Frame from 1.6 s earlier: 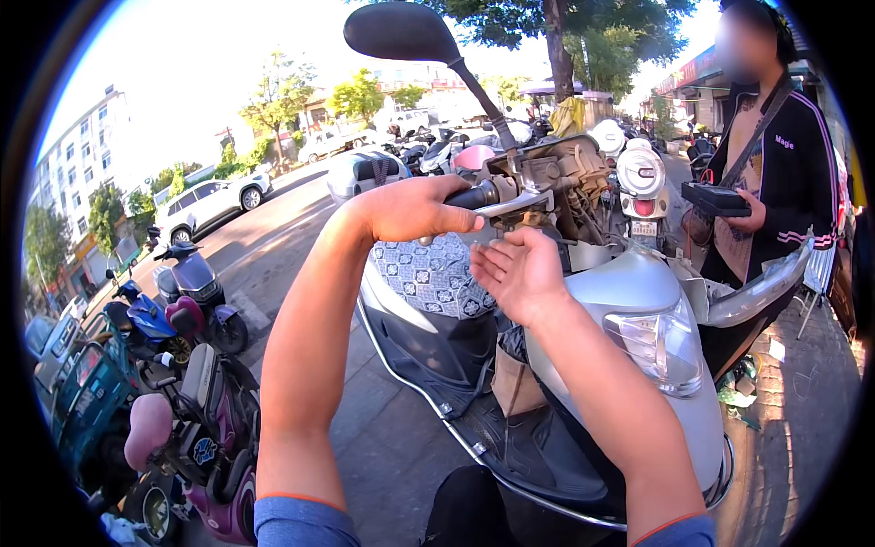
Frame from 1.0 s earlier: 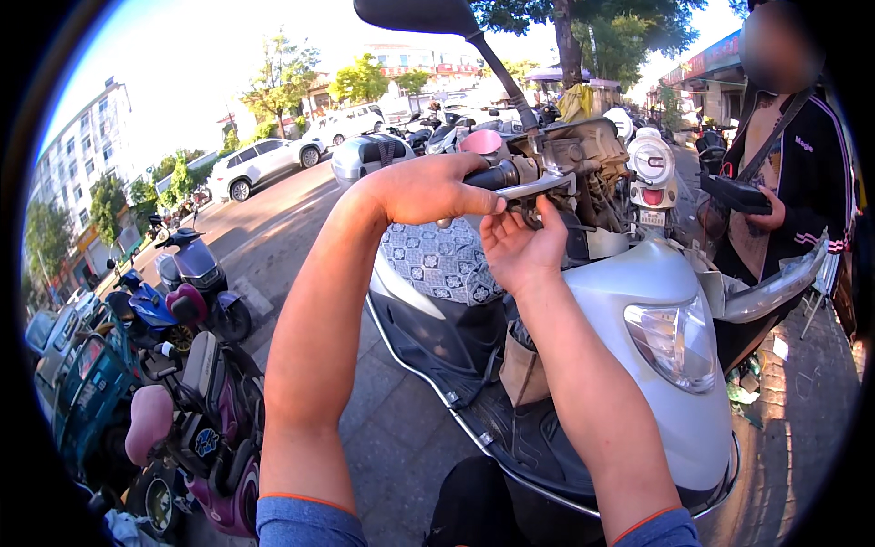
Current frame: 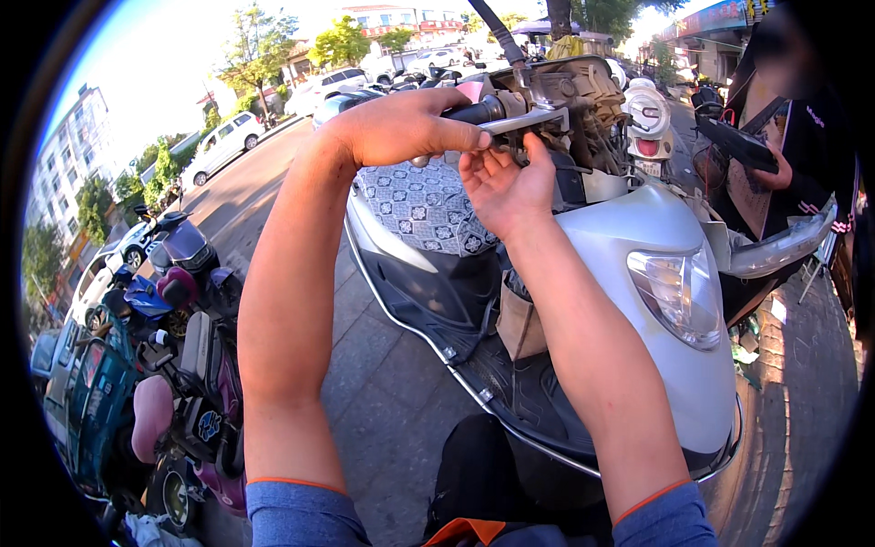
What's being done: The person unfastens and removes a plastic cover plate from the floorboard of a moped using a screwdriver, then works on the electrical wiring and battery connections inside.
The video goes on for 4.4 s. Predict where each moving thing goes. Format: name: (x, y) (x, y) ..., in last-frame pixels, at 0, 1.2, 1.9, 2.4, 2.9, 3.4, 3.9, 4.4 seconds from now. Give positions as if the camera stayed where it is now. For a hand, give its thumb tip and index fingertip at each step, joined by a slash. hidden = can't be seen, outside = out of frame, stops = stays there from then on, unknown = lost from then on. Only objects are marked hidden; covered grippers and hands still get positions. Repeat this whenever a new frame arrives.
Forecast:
left hand: (494, 145)/(476, 112) (454, 130)/(437, 102) (468, 148)/(414, 117) (459, 187)/(454, 134) (485, 209)/(474, 148) (420, 186)/(428, 203) (556, 135)/(579, 122) (610, 151)/(640, 147)
right hand: (530, 134)/(489, 138) (602, 295)/(602, 284) (610, 336)/(612, 318) (567, 346)/(571, 332) (452, 177)/(499, 168) (421, 171)/(507, 180) (446, 160)/(523, 123) (470, 184)/(530, 168)

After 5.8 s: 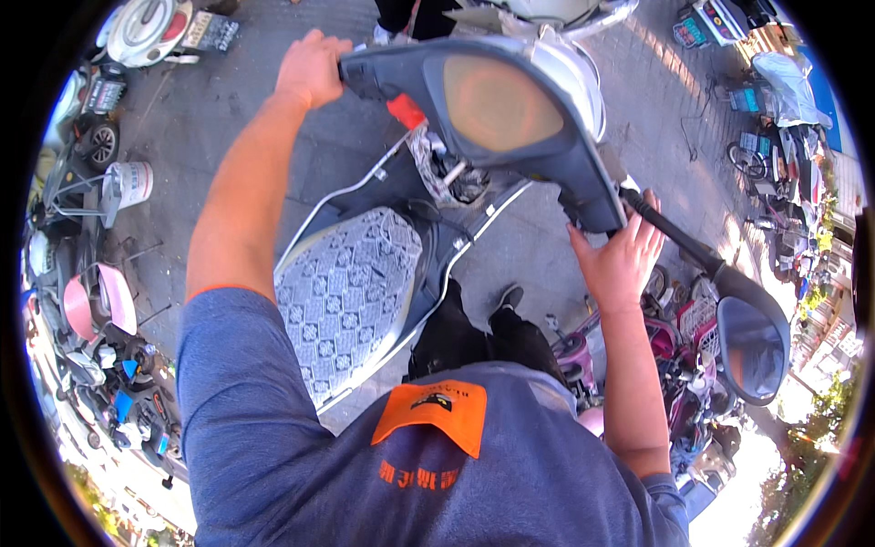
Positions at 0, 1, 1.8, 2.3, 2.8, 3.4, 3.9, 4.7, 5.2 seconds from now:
left hand: (338, 72)/(345, 56) (360, 101)/(325, 52) (351, 96)/(337, 55) (527, 170)/(527, 190) (535, 136)/(535, 141) (548, 155)/(532, 146) (544, 159)/(538, 162) (353, 103)/(332, 52) (353, 97)/(332, 60)

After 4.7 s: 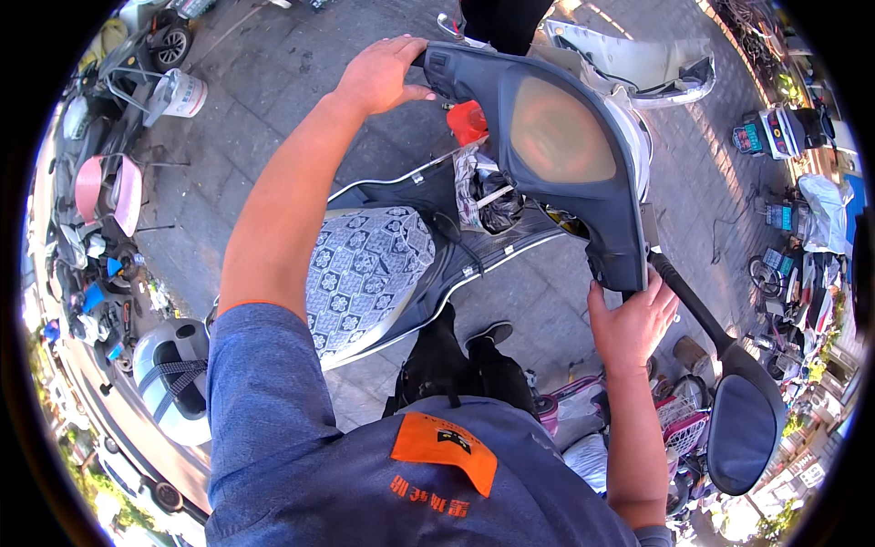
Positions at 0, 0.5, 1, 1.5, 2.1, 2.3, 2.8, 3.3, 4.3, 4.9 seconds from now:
left hand: (421, 96)/(421, 41) (424, 91)/(417, 49) (421, 89)/(419, 51) (417, 89)/(418, 47) (412, 93)/(418, 48) (418, 94)/(424, 49) (414, 94)/(421, 47) (421, 100)/(420, 49) (435, 103)/(417, 87) (412, 87)/(422, 48)

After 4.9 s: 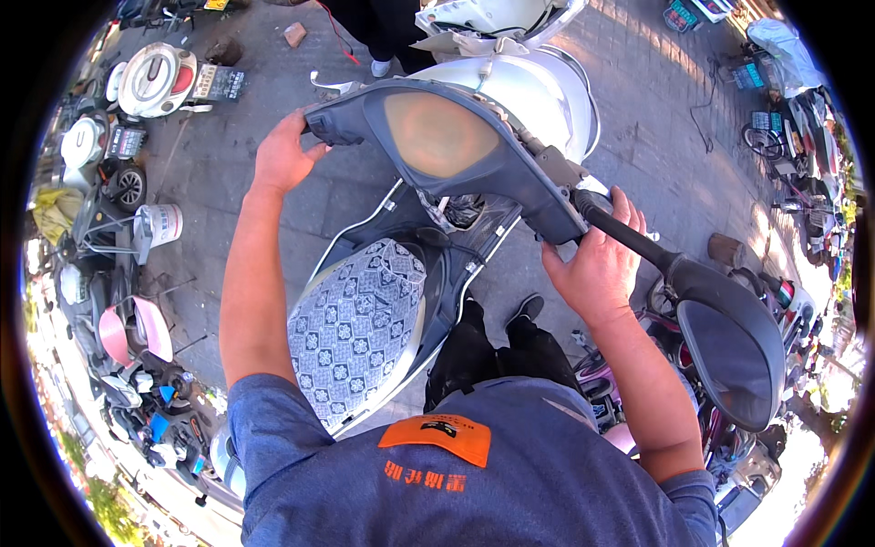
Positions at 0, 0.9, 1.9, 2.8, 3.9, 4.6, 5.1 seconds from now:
left hand: (322, 146)/(312, 110) (325, 145)/(311, 104) (321, 148)/(313, 109) (332, 152)/(313, 103) (333, 149)/(315, 106) (332, 151)/(315, 106) (396, 265)/(383, 246)

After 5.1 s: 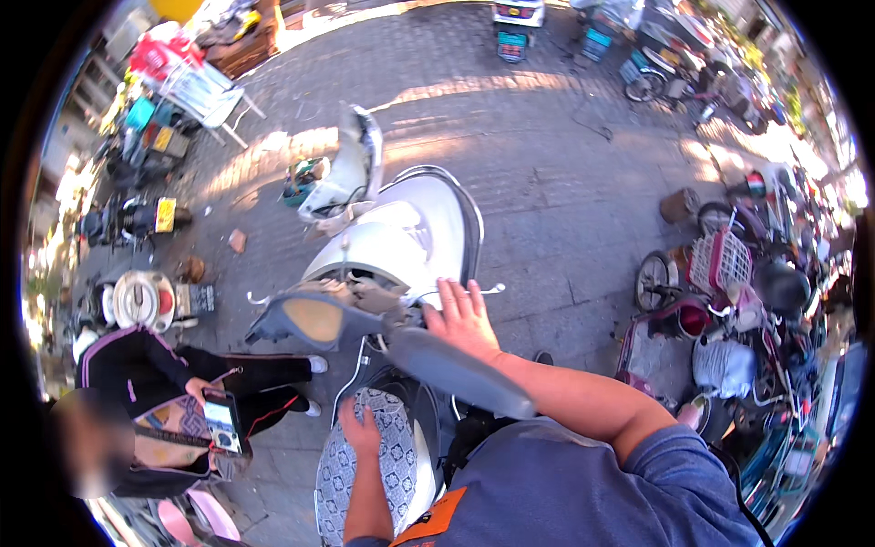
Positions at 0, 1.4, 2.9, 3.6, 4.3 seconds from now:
left hand: (364, 411)/(348, 401) (516, 342)/(514, 348) (495, 259)/(500, 263) (489, 255)/(498, 264) (482, 170)/(480, 176)
right hand: (428, 340)/(430, 308) (604, 239)/(606, 238) (536, 146)/(536, 143) (527, 139)/(530, 140) (513, 87)/(520, 88)

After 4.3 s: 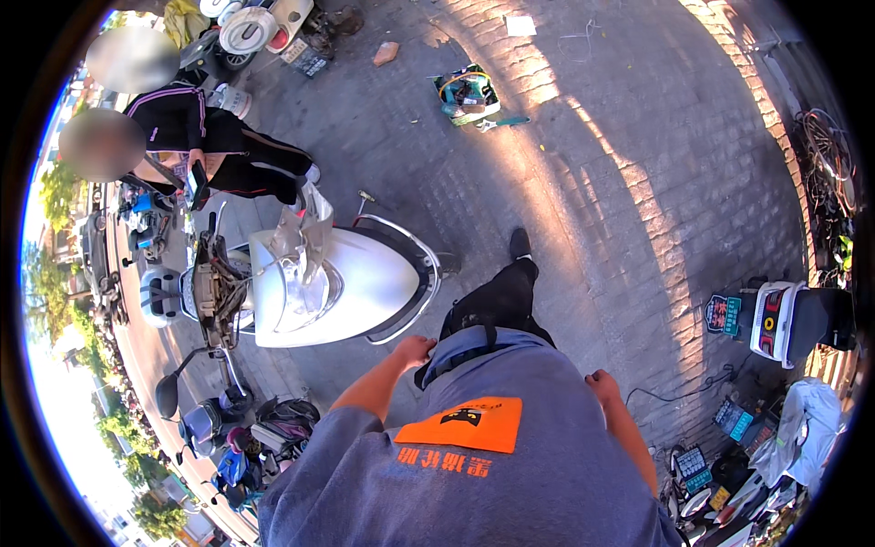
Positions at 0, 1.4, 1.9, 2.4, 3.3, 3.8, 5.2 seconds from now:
yellow-green handled screwdriver: (366, 197) (366, 197) (366, 197) (366, 197) (379, 164) (377, 102) (488, 367)
left hand: (431, 351)/(431, 346) (435, 194)/(440, 209) (411, 172)/(420, 184) (383, 147)/(390, 155) (389, 167)/(385, 170) (386, 98)/(378, 106) (574, 387)/(578, 380)
right hand: (587, 375)/(592, 380) (515, 142)/(522, 135) (445, 115)/(456, 107) (429, 117)/(427, 116) (407, 105)/(405, 106) (398, 110)/(387, 118) (476, 384)/(465, 378)

